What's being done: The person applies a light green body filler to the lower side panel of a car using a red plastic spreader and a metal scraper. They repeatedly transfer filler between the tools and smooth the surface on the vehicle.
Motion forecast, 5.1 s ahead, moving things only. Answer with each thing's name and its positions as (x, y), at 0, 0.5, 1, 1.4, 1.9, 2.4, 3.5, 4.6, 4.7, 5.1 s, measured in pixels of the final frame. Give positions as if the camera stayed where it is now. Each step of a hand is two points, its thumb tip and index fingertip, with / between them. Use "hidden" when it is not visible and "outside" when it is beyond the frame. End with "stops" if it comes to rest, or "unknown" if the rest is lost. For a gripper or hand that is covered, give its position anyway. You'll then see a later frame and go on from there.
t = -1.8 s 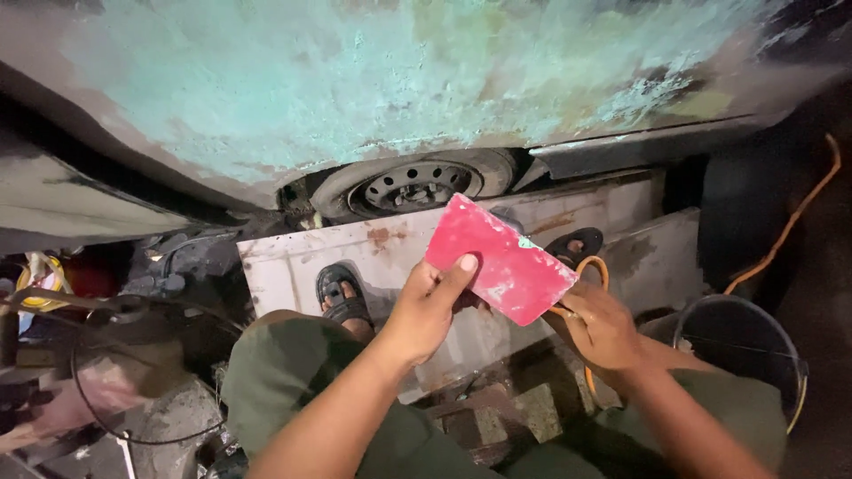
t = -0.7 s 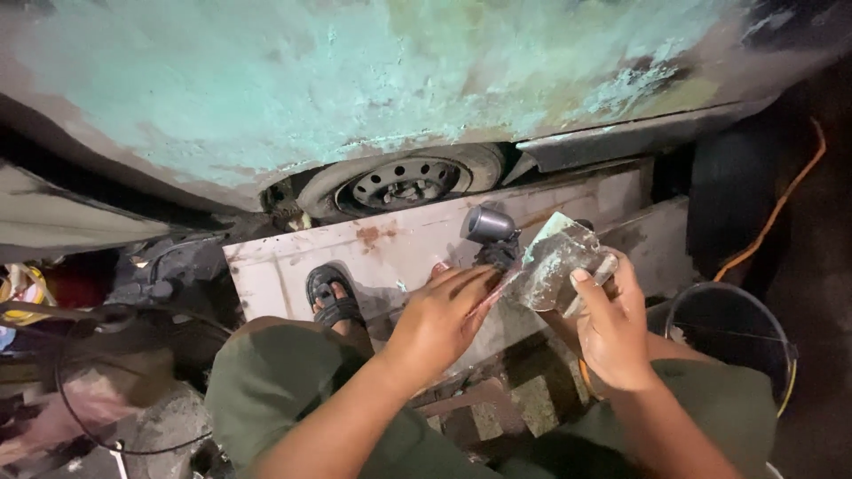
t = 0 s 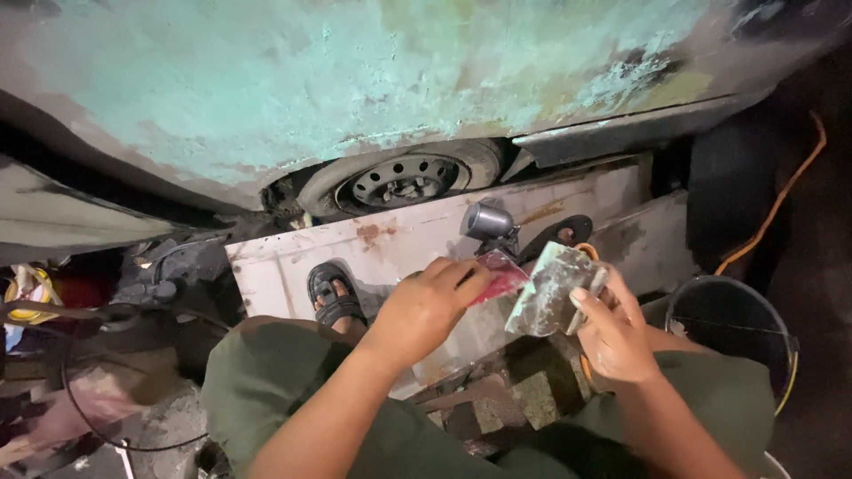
red plastic spreader: (495, 278) (491, 296) (478, 281) (486, 290) (501, 285) (495, 281) (491, 293) (497, 313) (498, 314) (509, 321)
metal scraper: (555, 291) (575, 301) (544, 313) (549, 301) (565, 300) (571, 282) (583, 288) (570, 336) (571, 333) (568, 324)
left hand: (470, 289)/(481, 275) (466, 282)/(479, 283) (472, 276)/(482, 277) (475, 283)/(468, 306) (472, 285)/(488, 282) (490, 301)/(480, 301) (493, 312)/(479, 308) (488, 309)/(487, 331) (489, 312)/(487, 333) (494, 312)/(500, 326)
right hand: (570, 301)/(568, 273) (616, 310)/(609, 288) (579, 338)/(562, 326) (582, 327)/(568, 316) (578, 313)/(566, 299) (588, 291)/(599, 270) (605, 297)/(615, 282) (593, 390)/(587, 350) (596, 389)/(587, 348) (590, 375)/(589, 336)

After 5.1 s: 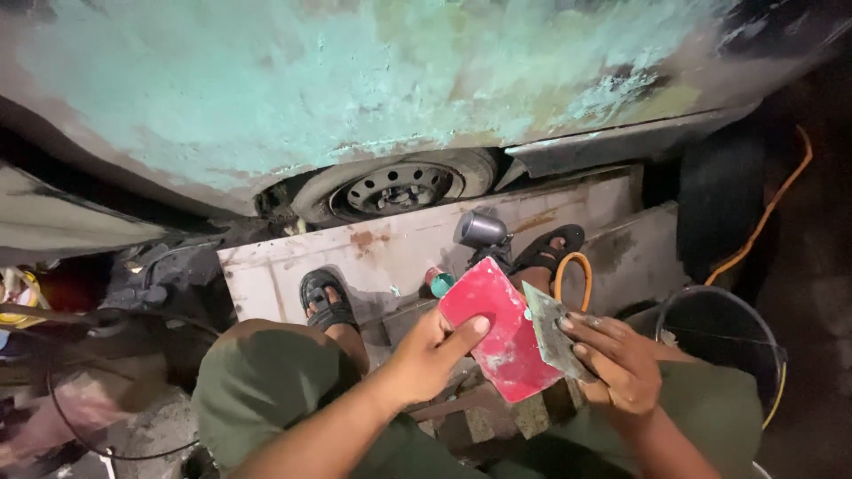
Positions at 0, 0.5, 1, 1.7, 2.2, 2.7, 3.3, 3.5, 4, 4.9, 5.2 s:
red plastic spreader: (499, 329) (490, 305) (494, 318) (513, 324) (500, 339) (506, 331) (494, 316) (494, 315) (493, 315) (491, 310) (501, 323)
metal scraper: (558, 333) (604, 308) (561, 302) (566, 309) (611, 310) (568, 329) (551, 328) (555, 333) (563, 326) (575, 300) (569, 294)
left hand: (485, 319)/(491, 334) (474, 315)/(481, 312) (496, 337)/(482, 327) (485, 344)/(500, 322) (480, 318)/(488, 323) (489, 315)/(492, 336) (485, 311)/(505, 303) (485, 310)/(505, 303) (480, 316)/(496, 316) (484, 320)/(494, 310) (500, 336)/(492, 324)
right hand: (579, 384)/(579, 344) (630, 324)/(636, 314) (585, 308)/(594, 286) (588, 313)/(584, 293) (637, 320)/(653, 339) (598, 350)/(618, 346) (592, 360)/(570, 335) (588, 379)/(570, 345) (590, 368)/(580, 336) (601, 307)/(597, 294) (593, 302)/(589, 280)

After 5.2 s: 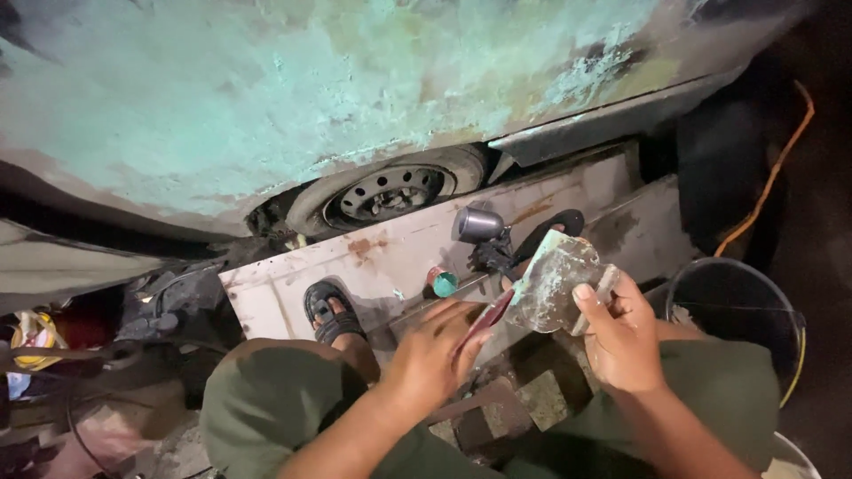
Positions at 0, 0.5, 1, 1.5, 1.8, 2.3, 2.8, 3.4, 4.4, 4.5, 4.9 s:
red plastic spreader: (486, 321) (501, 322) (506, 318) (485, 315) (489, 324) (493, 326) (480, 313) (506, 334) (501, 343) (495, 333) (473, 315)
metal scraper: (558, 283) (560, 289) (563, 312) (587, 304) (565, 324) (567, 310) (582, 304) (558, 299) (583, 286) (578, 302) (571, 364)
left hand: (486, 335)/(478, 323) (467, 350)/(495, 313) (450, 331)/(495, 315) (469, 309)/(465, 329) (474, 311)/(478, 326) (467, 316)/(473, 327) (476, 327)/(478, 300) (474, 357)/(500, 318) (486, 334)/(500, 334) (485, 327)/(492, 332) (440, 313)/(470, 312)
right hand: (582, 290)/(577, 267) (580, 292)/(574, 275) (582, 309)/(572, 292) (619, 308)/(629, 316) (597, 333)/(595, 335) (594, 323)/(583, 313) (603, 295)/(601, 278) (580, 293)/(574, 275) (592, 263)/(578, 229) (584, 275)/(567, 241) (573, 335)/(553, 296)

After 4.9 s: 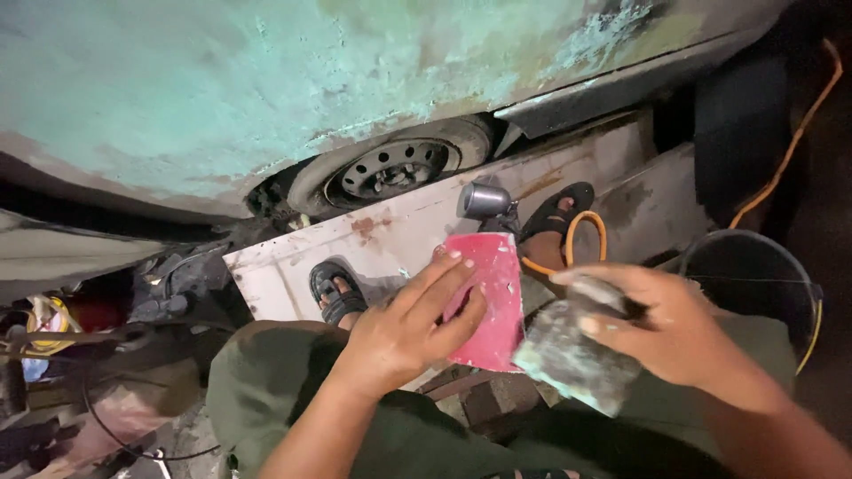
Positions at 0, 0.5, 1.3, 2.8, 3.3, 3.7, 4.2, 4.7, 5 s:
red plastic spreader: (479, 301) (500, 297) (499, 307) (495, 300) (519, 302) (494, 285) (516, 295) (489, 256) (500, 280)
metal scraper: (583, 349) (638, 269) (575, 291) (553, 275) (568, 275) (582, 289) (573, 283) (600, 256) (568, 249)
left hand: (444, 298)/(476, 297) (479, 292)/(494, 301) (472, 301)/(460, 325) (500, 313)/(485, 315) (463, 330)/(510, 304) (493, 291)/(491, 294) (492, 278)/(502, 271) (481, 274)/(476, 263) (498, 299)/(487, 285)
right hand: (585, 318)/(564, 277) (673, 275)/(701, 312) (613, 319)/(604, 302) (571, 281)/(569, 275) (582, 277)/(592, 291) (606, 286)/(609, 287) (622, 325)/(603, 297) (620, 259)/(630, 239) (576, 281)/(579, 247)

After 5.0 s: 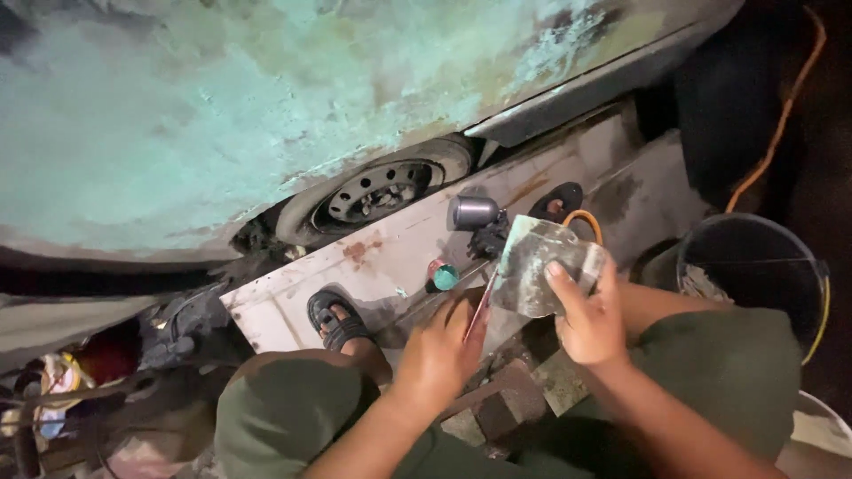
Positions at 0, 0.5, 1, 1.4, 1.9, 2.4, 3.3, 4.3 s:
red plastic spreader: (481, 306) (476, 297) (482, 325) (468, 307) (488, 319) (487, 336) (478, 312) (494, 318)
metal scraper: (546, 267) (568, 274) (538, 321) (581, 285) (555, 282) (576, 291) (611, 287) (603, 290)
left hand: (480, 326)/(468, 312) (469, 326)/(478, 306) (465, 315)/(482, 302) (448, 320)/(460, 324) (492, 331)/(474, 328) (463, 351)/(480, 331) (468, 330)/(471, 334) (489, 334)/(498, 327)
right hand: (559, 297)/(554, 266) (584, 276)/(598, 249) (598, 371)/(553, 339) (600, 294)/(600, 285) (570, 281)/(573, 266) (588, 317)/(600, 284) (630, 294)/(637, 280) (625, 292)/(630, 283)

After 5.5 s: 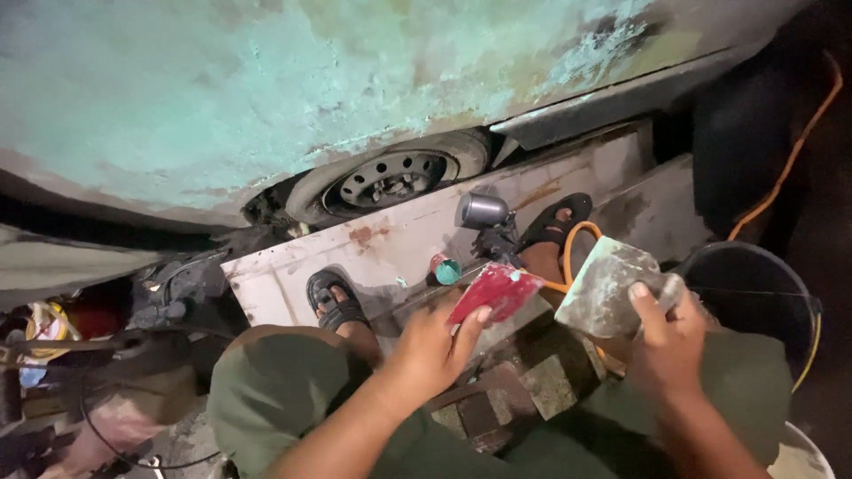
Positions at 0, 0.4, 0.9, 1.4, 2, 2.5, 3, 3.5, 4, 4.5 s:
red plastic spreader: (494, 295) (513, 319) (502, 333) (519, 337) (489, 315) (501, 306) (510, 322) (504, 327) (472, 301) (492, 308)
metal scraper: (615, 290) (566, 292) (578, 313) (601, 306) (573, 329) (568, 294) (566, 294) (593, 321) (584, 310) (545, 282)
left hand: (483, 318)/(482, 307) (481, 343)/(504, 310) (468, 345)/(506, 312) (505, 323)/(522, 331) (462, 310)/(472, 322) (502, 327)/(491, 313) (505, 355)/(501, 331) (482, 321)/(495, 315) (463, 310)/(465, 312) (489, 326)/(482, 309)
right hand: (634, 292)/(633, 288) (588, 285)/(582, 285) (604, 317)/(601, 290) (620, 311)/(613, 302) (618, 351)/(597, 326) (591, 294)/(585, 279) (586, 294)/(587, 290) (606, 334)/(605, 319) (599, 315)/(610, 319) (548, 271)/(555, 286)

